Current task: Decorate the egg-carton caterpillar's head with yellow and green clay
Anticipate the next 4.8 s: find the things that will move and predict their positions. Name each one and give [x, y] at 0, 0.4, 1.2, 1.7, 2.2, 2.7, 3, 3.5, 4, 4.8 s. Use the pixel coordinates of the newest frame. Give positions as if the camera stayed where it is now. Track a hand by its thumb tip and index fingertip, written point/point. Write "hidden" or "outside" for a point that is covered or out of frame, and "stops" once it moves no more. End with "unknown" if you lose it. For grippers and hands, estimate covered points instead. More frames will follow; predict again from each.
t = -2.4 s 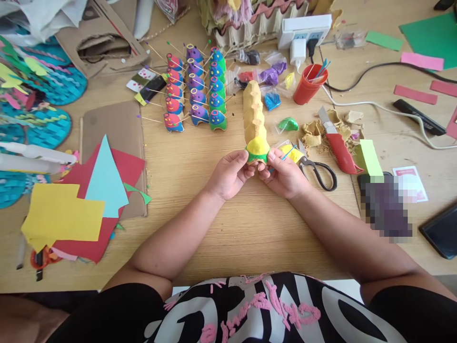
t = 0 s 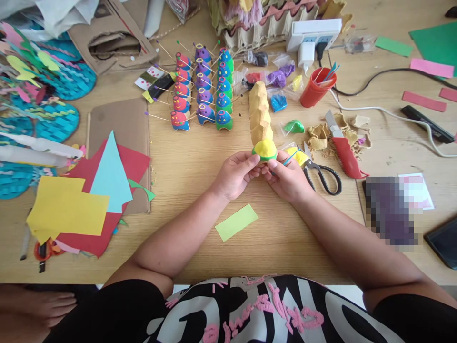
egg-carton strip with yellow and green clay head: [261, 124] [261, 123] [260, 123] [260, 124] [263, 126] [263, 126] [262, 126] [261, 125] [262, 124] [262, 108]
left hand: [261, 154]/[260, 162] [264, 157]/[264, 165] [266, 156]/[258, 167] [264, 157]/[257, 165] [266, 158]/[256, 167] [266, 158]/[256, 168] [266, 159]/[255, 168] [265, 157]/[257, 165] [250, 140]/[256, 158] [255, 142]/[260, 156]
right hand: [269, 158]/[268, 162] [266, 158]/[269, 167] [268, 156]/[266, 169] [276, 148]/[271, 161] [277, 141]/[272, 159] [273, 146]/[272, 159] [274, 148]/[269, 158] [275, 148]/[271, 161] [275, 151]/[272, 162] [274, 157]/[270, 166]

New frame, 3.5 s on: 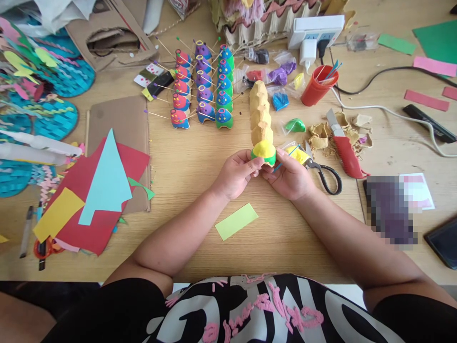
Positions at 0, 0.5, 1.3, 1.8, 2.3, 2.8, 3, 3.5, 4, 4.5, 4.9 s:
egg-carton strip with yellow and green clay head: [261, 124] [262, 122] [263, 106] [267, 103] [264, 108] [263, 108] [265, 106] [268, 106] [259, 115] [263, 117] [263, 117]
left hand: [266, 156]/[258, 164] [251, 139]/[257, 157] [255, 140]/[261, 155] [255, 147]/[255, 161] [255, 143]/[259, 158] [254, 142]/[260, 158] [253, 143]/[258, 156] [257, 147]/[255, 161] [250, 137]/[257, 152] [264, 148]/[259, 159] [260, 152]/[256, 161]
right hand: [276, 147]/[271, 160] [276, 150]/[273, 161] [275, 156]/[271, 165] [274, 155]/[269, 162] [274, 155]/[270, 162] [274, 155]/[270, 165] [273, 156]/[271, 164] [274, 154]/[270, 162] [266, 160]/[264, 164] [270, 155]/[270, 160] [269, 156]/[269, 160]

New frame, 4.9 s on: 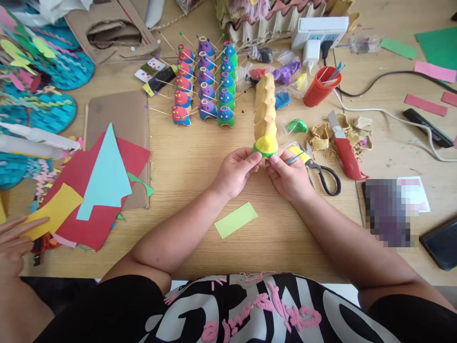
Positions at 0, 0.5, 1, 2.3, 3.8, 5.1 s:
right hand: [271, 155]/[270, 159] [277, 151]/[273, 154] [275, 152]/[272, 156] [272, 154]/[269, 159] [278, 149]/[273, 159] [278, 147]/[273, 159]

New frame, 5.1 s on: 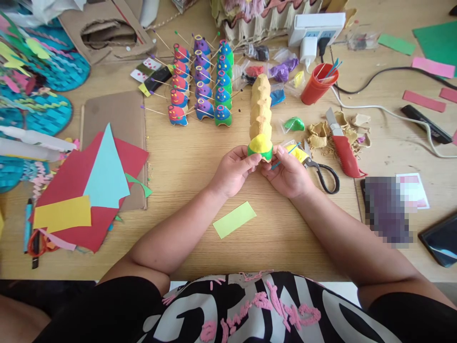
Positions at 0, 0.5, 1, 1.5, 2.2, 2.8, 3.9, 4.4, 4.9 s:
egg-carton strip with yellow and green clay head: [261, 118] [262, 118] [260, 117] [261, 116] [261, 116] [261, 115] [268, 100] [270, 92] [270, 89]
left hand: [262, 153]/[252, 161] [263, 153]/[252, 161] [262, 151]/[251, 159] [262, 153]/[252, 161] [262, 153]/[255, 159] [254, 138]/[255, 158] [253, 138]/[256, 159] [255, 142]/[255, 157] [257, 145]/[255, 156]
right hand: [275, 145]/[271, 158] [275, 142]/[271, 156] [270, 151]/[267, 154] [264, 157]/[267, 160] [263, 157]/[268, 160] [269, 153]/[269, 158] [277, 145]/[268, 156] [276, 150]/[268, 159] [274, 152]/[271, 158]

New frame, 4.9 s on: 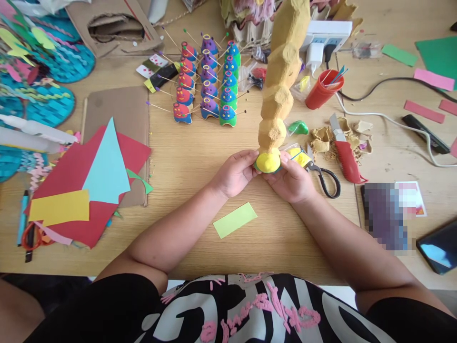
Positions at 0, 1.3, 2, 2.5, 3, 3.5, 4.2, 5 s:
egg-carton strip with yellow and green clay head: [278, 92] [272, 92] [282, 91] [280, 91] [279, 100] [262, 117] [267, 119] [269, 117]
left hand: [261, 147]/[259, 158] [259, 141]/[258, 156] [263, 149]/[257, 163] [263, 149]/[257, 163] [265, 148]/[262, 159] [256, 137]/[257, 155] [265, 149]/[259, 162] [268, 147]/[263, 158]
right hand: [279, 154]/[275, 160] [282, 154]/[272, 160] [281, 152]/[273, 159] [280, 150]/[272, 156] [279, 142]/[272, 154] [273, 153]/[268, 156] [270, 157]/[271, 162] [274, 153]/[273, 157]

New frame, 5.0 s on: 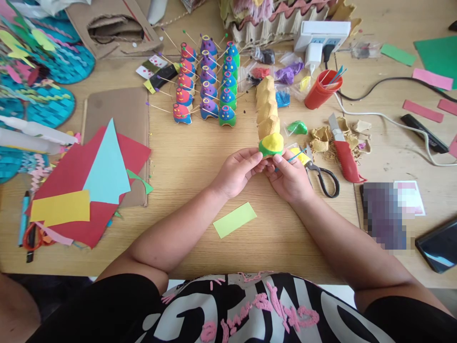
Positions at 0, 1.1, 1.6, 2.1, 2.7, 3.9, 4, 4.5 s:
thin blue sculpting tool: [293, 158] [302, 165] [300, 163] [294, 173] stops
left hand: [267, 148]/[262, 158] [257, 141]/[258, 148] [256, 139]/[259, 148] [265, 149]/[264, 154] stops
right hand: [273, 154]/[273, 157] [287, 154]/[284, 158] [283, 153]/[282, 159] [276, 165]/[276, 166] [271, 162]/[274, 167] stops

